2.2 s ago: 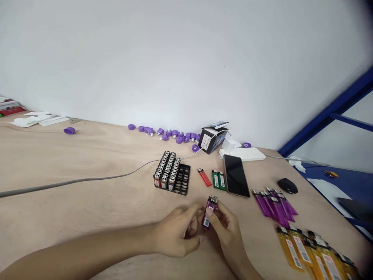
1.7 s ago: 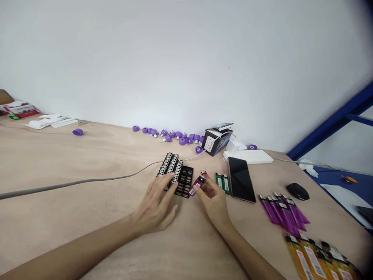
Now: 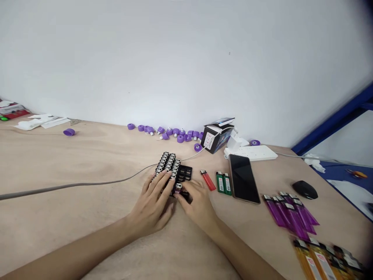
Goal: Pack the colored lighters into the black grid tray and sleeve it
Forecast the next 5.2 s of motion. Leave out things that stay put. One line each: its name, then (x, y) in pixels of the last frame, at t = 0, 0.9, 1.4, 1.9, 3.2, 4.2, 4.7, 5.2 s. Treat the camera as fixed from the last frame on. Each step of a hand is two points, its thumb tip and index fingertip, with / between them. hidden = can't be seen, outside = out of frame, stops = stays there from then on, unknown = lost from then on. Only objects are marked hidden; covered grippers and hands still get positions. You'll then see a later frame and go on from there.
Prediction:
purple lighter: hidden hidden (304, 215) (218, 201) (194, 192) (183, 184) (180, 184) (179, 185)
left hand: (169, 200)/(177, 179) (171, 201)/(180, 186) (172, 202)/(180, 185) (173, 225)/(185, 213) (185, 235)/(182, 241) (176, 209)/(179, 186) (175, 209)/(179, 186) (178, 256)/(195, 243)
right hand: (177, 192)/(176, 192) (275, 190)/(276, 192) (295, 208)/(302, 214) (218, 192)/(212, 183) (198, 177)/(194, 181) (183, 177)/(176, 174) (190, 181)/(181, 178) (279, 204)/(273, 200)

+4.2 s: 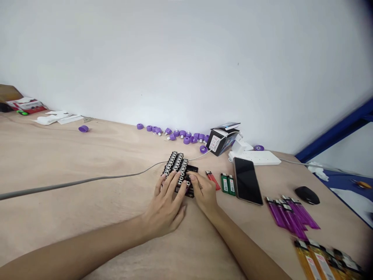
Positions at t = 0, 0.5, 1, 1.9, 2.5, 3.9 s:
purple lighter: hidden hidden hidden hidden (242, 215) (182, 223)
purple lighter: hidden hidden hidden hidden (238, 218) (187, 225)
purple lighter: hidden hidden hidden hidden (250, 229) (190, 230)
left hand: (184, 204)/(188, 182) (183, 204)/(187, 182) (187, 245)/(203, 233) (188, 242)/(202, 239) (203, 234)/(202, 226) (186, 200)/(190, 209)
right hand: (192, 175)/(184, 172) (198, 179)/(189, 176) (282, 204)/(276, 201) (278, 210)/(281, 206) (241, 209)/(232, 198) (176, 238)/(179, 203)

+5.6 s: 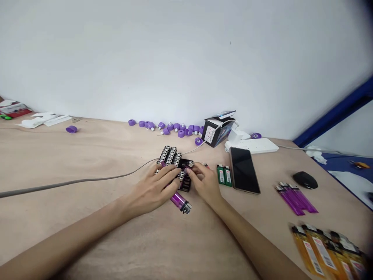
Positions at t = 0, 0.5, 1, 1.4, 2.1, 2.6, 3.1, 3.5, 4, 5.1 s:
purple lighter: (188, 166) (186, 169) (185, 170) (185, 170) (183, 173) stops
purple lighter: (180, 203) (182, 206) (183, 208) (183, 207) (183, 206) (182, 210) (188, 211) (190, 203) (201, 208) (218, 187)
purple lighter: (163, 166) (163, 173) (162, 175) (163, 176) (161, 176) (177, 249) (178, 250) (182, 240) (181, 220) (200, 190)
left hand: (174, 183)/(179, 180) (174, 188)/(180, 186) (174, 189)/(180, 186) (174, 189)/(180, 187) (174, 189)/(179, 187) (193, 218)/(191, 233) (193, 219)/(196, 235) (194, 237)/(197, 220) (194, 216)/(193, 223) (181, 222)/(190, 197)
right hand: (188, 169)/(188, 172) (186, 170)/(183, 170) (185, 171)/(183, 168) (185, 172)/(181, 166) (189, 176)/(180, 177) (196, 210)/(189, 203) (192, 199)/(191, 211) (200, 192)/(197, 198) (192, 200)/(193, 202) (207, 181)/(209, 183)

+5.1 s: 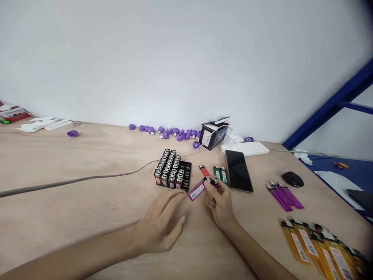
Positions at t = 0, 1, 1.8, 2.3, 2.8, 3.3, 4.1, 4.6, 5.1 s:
purple lighter: (214, 185) (194, 169) (197, 165) (202, 186) (195, 211) (191, 207) (199, 175) (186, 164) (183, 168)
purple lighter: (198, 189) (184, 169) stops
left hand: (181, 218)/(189, 194) (178, 189)/(182, 171) (179, 191)/(181, 172) (190, 223)/(194, 215) (203, 220)/(190, 233) (198, 212)/(189, 223) (186, 222)/(193, 215) (182, 200)/(187, 184) (184, 202)/(187, 184)
right hand: (204, 180)/(206, 182) (182, 166)/(182, 166) (194, 161)/(190, 161) (205, 175)/(201, 175) (191, 195)/(191, 202) (196, 191)/(198, 204) (204, 166)/(202, 169) (185, 163)/(183, 161) (187, 167)/(179, 165)

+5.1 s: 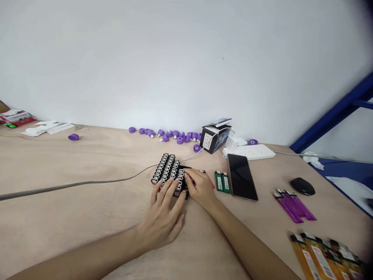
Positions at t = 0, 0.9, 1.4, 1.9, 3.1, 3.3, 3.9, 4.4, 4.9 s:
purple lighter: hidden hidden (276, 197) (280, 192) (180, 232) (181, 233) (182, 234) (183, 236) (180, 243)
bunch of purple lighters: (296, 205) (296, 205) (288, 203) (290, 200) (191, 240) (192, 241) (195, 238) stops
left hand: (182, 212)/(186, 192) (182, 246)/(195, 240) (179, 250)/(195, 245) (188, 244)/(191, 235) (194, 243)/(198, 233) (199, 252)/(199, 234) (198, 259)/(202, 243) (200, 245)/(206, 248) (195, 233)/(203, 239)
right hand: (186, 173)/(178, 170) (276, 190)/(282, 186) (273, 195)/(284, 195) (280, 197)/(281, 192) (199, 219)/(197, 228) (200, 220)/(201, 235) (203, 216)/(200, 221) (194, 220)/(196, 224) (190, 220)/(196, 223)

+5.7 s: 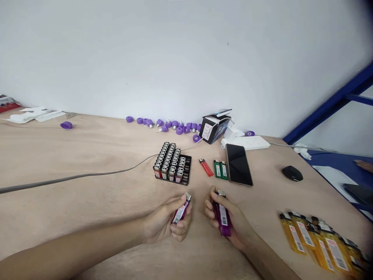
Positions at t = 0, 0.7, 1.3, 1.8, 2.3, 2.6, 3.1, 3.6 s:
purple lighter: (181, 210) (208, 204) (190, 156) (186, 157) (184, 157) (182, 157) (182, 157) hidden
bunch of purple lighters: (223, 214) (225, 210) (200, 156) (194, 158) (194, 162) (196, 164) (198, 172) (183, 180)
left hand: (189, 194)/(188, 213) (187, 220)/(199, 205) (177, 178)/(185, 161) (177, 177)/(185, 162) (177, 178)/(184, 161) (177, 179)/(183, 162) (179, 185)/(183, 160) (196, 196)/(188, 206)
right hand: (211, 190)/(214, 196) (212, 187)/(210, 193) (192, 150)/(190, 151) (187, 152)/(185, 152) (186, 157)/(179, 157) (189, 159)/(184, 155) (200, 156)/(197, 152) (186, 162)/(180, 156)

